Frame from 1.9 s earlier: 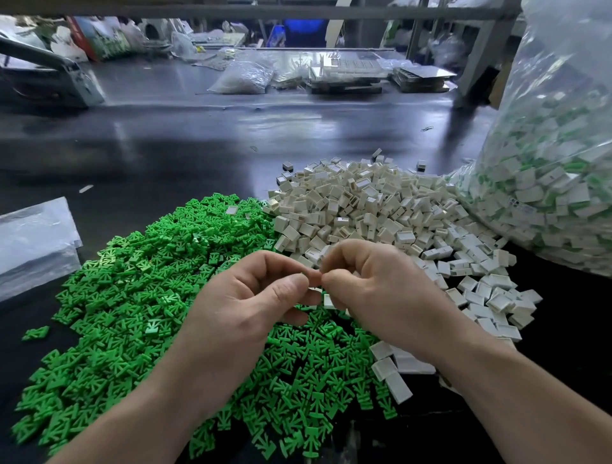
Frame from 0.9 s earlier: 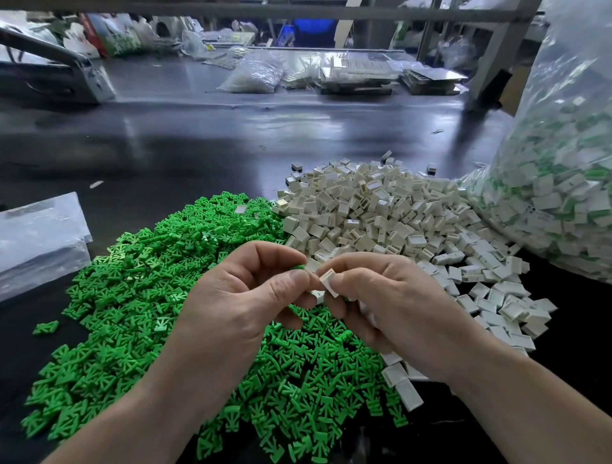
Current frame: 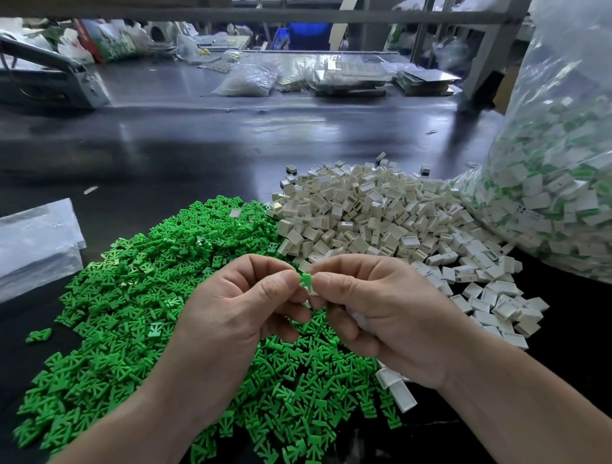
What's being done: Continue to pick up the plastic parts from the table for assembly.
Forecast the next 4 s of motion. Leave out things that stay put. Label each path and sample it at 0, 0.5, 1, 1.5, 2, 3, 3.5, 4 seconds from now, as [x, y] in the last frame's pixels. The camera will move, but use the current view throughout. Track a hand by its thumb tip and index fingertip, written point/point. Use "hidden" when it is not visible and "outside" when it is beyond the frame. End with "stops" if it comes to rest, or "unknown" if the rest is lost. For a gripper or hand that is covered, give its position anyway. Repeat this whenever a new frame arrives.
assembled white and green plastic parts: [360, 320] hidden hidden hidden hidden [348, 320] [399, 287] [387, 301]
white plastic housing: [314, 284] [311, 273] [310, 278] [311, 294] [285, 314] [317, 284] [389, 258] [375, 274]
green plastic clip: [305, 280] [298, 276] [299, 277] [304, 291] [277, 315] [306, 278] [374, 255] [362, 271]
left hand: [294, 282]/[302, 282] [287, 277]/[294, 278] [288, 278]/[298, 281] [307, 298]/[303, 302] [233, 232]/[300, 272] [312, 292]/[317, 272] [322, 307]/[336, 256] [308, 304]/[309, 291]
right hand: [308, 285]/[305, 286] [308, 276]/[305, 289] [305, 280]/[308, 296] [308, 286]/[321, 313] [282, 310]/[296, 340] [309, 272]/[311, 292] [380, 237]/[371, 237] [342, 252]/[348, 261]

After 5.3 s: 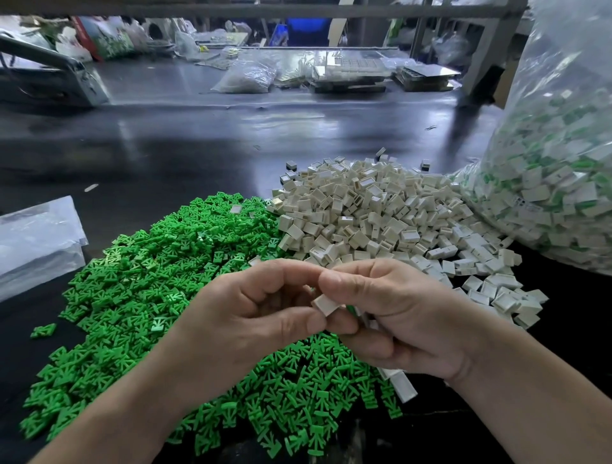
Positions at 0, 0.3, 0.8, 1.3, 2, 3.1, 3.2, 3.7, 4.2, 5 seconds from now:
assembled white and green plastic parts: [368, 320] [370, 323] [384, 300] [378, 309] [355, 305] hidden hidden hidden hidden [371, 299]
white plastic housing: [326, 304] [321, 286] [335, 259] [330, 256] [312, 265] [305, 270] [304, 262] hidden hidden [358, 253]
green plastic clip: hidden hidden hidden hidden [298, 269] [301, 266] [299, 258] hidden hidden [351, 260]
left hand: [325, 324]/[336, 286] [322, 294]/[313, 273] [268, 284]/[259, 283] [263, 264]/[276, 255] [290, 279]/[292, 275] [305, 276]/[309, 283] [298, 270]/[304, 277] [250, 238]/[320, 304] [238, 221]/[315, 278] [287, 268]/[276, 213]
right hand: [322, 282]/[329, 311] [310, 278]/[323, 297] [336, 259]/[340, 268] [329, 253]/[319, 270] [316, 259]/[308, 277] [309, 264]/[301, 285] [308, 260]/[300, 285] [251, 321]/[244, 350] [251, 305]/[255, 339] [351, 245]/[344, 249]

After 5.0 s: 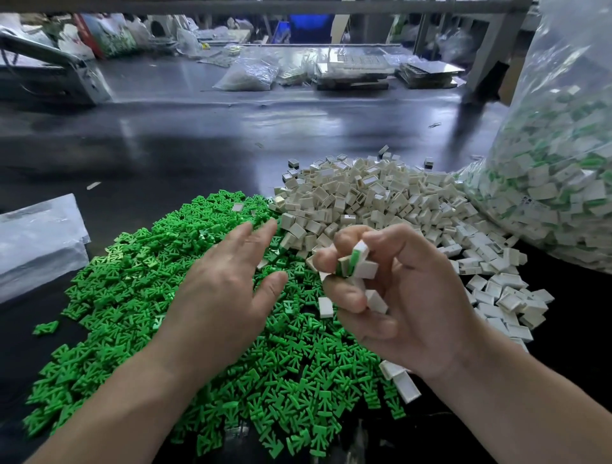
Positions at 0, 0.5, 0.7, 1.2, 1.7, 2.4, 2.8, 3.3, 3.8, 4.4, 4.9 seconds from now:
assembled white and green plastic parts: [373, 298] [374, 297] [372, 301] [365, 309] hidden hidden hidden hidden [364, 313] [356, 314] [357, 318]
white plastic housing: [361, 252] [377, 259] [373, 265] hidden hidden hidden hidden hidden hidden hidden hidden
green plastic clip: [353, 259] [384, 268] [380, 274] hidden hidden hidden hidden hidden hidden hidden hidden
white plastic housing: [261, 263] [264, 267] [265, 270] [264, 270] [262, 270] [272, 276] [293, 268] [311, 275] [322, 268] [314, 258] [312, 259]
green plastic clip: hidden hidden hidden hidden hidden hidden [285, 267] [296, 264] [301, 265] [306, 266] [299, 258]
left hand: [288, 267]/[277, 211] [263, 282]/[268, 273] [267, 275]/[268, 261] [277, 260]/[285, 244] [252, 262]/[254, 251] [271, 283]/[270, 282] [288, 273]/[283, 269] [297, 277]/[292, 263] [320, 282]/[324, 265] [298, 268]/[300, 263] [301, 267]/[300, 267]
right hand: [353, 244]/[346, 248] [349, 231]/[357, 257] [340, 239]/[355, 264] [322, 271]/[312, 262] [326, 268]/[321, 267] [319, 273]/[316, 276] [315, 271]/[309, 259] [309, 273]/[310, 275] [323, 279]/[312, 270] [317, 260]/[303, 271] [313, 263]/[300, 274]

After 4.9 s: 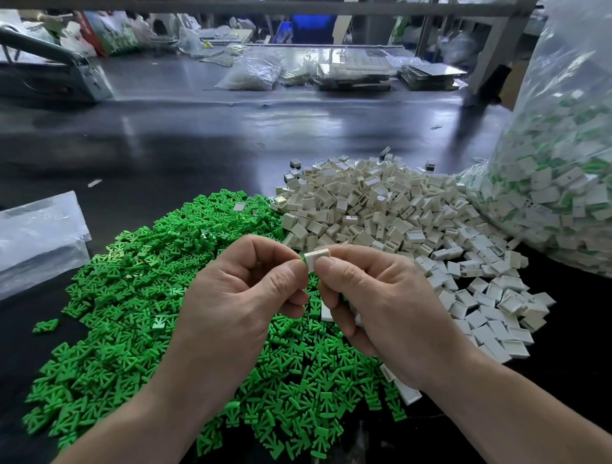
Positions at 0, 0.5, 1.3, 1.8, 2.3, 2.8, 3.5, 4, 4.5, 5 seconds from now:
assembled white and green plastic parts: [361, 319] [363, 323] [370, 330] [361, 322] [355, 324] [353, 323] [394, 269] [386, 282] [366, 306] [375, 295]
white plastic housing: [317, 259] [316, 268] [315, 291] [310, 281] [307, 281] [340, 267] [387, 246] hidden hidden hidden
green plastic clip: [303, 258] [311, 267] [307, 290] hidden hidden hidden [377, 246] hidden hidden hidden
white plastic housing: [326, 312] [326, 312] [326, 312] [326, 312] [326, 312] [326, 312] [326, 312] [321, 308] [331, 268] [339, 255]
left hand: [305, 267]/[303, 267] [309, 269]/[326, 252] [310, 277]/[323, 281] [314, 276]/[323, 264] [307, 273]/[318, 262] [310, 270]/[316, 264] [287, 259]/[281, 245] [332, 315]/[321, 309] [332, 283]/[315, 254] [288, 297]/[276, 287]
right hand: [317, 263]/[304, 274] [316, 270]/[322, 296] [313, 293]/[314, 305] [313, 277]/[295, 293] [306, 273]/[311, 302] [303, 273]/[310, 302] [374, 232]/[361, 236] [350, 246]/[344, 246] [324, 259]/[328, 286] [338, 262]/[335, 255]

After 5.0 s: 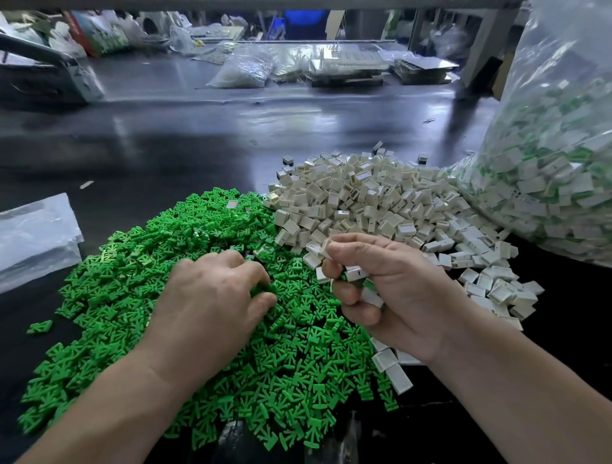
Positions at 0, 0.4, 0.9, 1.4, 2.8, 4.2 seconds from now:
assembled white and green plastic parts: [364, 287] [362, 289] [356, 302] [349, 306] [336, 290] [343, 303]
white plastic housing: [327, 249] [324, 250] [314, 263] [301, 265] [295, 277] [300, 266]
green plastic clip: hidden hidden hidden [280, 261] hidden [296, 266]
left hand: [280, 293]/[269, 283] [301, 309]/[277, 303] [281, 279]/[282, 262] [278, 253]/[275, 257] [292, 269]/[295, 286] [299, 281]/[306, 255]
right hand: [327, 256]/[324, 249] [320, 257]/[321, 255] [310, 267]/[308, 265] [301, 272]/[308, 279] [293, 277]/[301, 297] [303, 263]/[310, 279]

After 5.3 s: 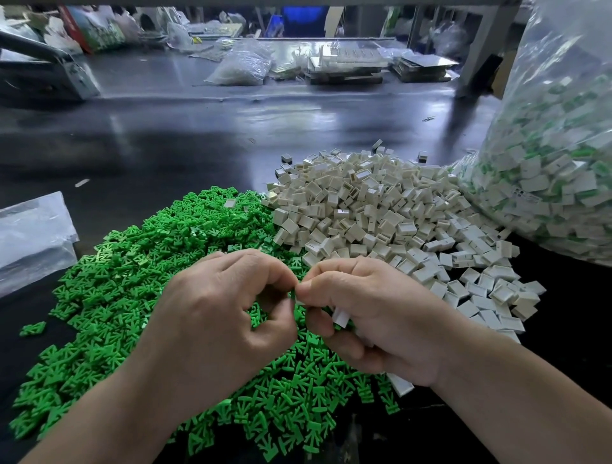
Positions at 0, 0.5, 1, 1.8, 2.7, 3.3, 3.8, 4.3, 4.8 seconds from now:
assembled white and green plastic parts: [342, 318] [350, 313] [383, 261] [379, 268] [361, 298] [361, 287] [361, 297] [362, 299] [355, 310]
white plastic housing: [295, 293] [310, 288] [360, 231] [371, 249] hidden hidden hidden hidden hidden
green plastic clip: [292, 295] [302, 287] [352, 230] [364, 253] hidden hidden hidden hidden hidden
white plastic housing: hidden hidden [323, 276] [323, 276] [294, 256] [332, 252] [323, 258] [319, 261] [304, 267]
left hand: [293, 300]/[295, 292] [301, 295]/[303, 288] [312, 276]/[325, 219] [302, 296]/[312, 283] [295, 261]/[305, 245] [298, 267]/[285, 259] [307, 296]/[296, 275] [290, 264]/[295, 259] [279, 263]/[292, 259]
right hand: [295, 293]/[304, 305] [306, 287]/[306, 292] [352, 234]/[348, 231] [349, 235]/[345, 240] [308, 262]/[306, 265] [321, 248]/[324, 255] [317, 259]/[314, 261] [313, 262]/[313, 263] [300, 263]/[312, 284]

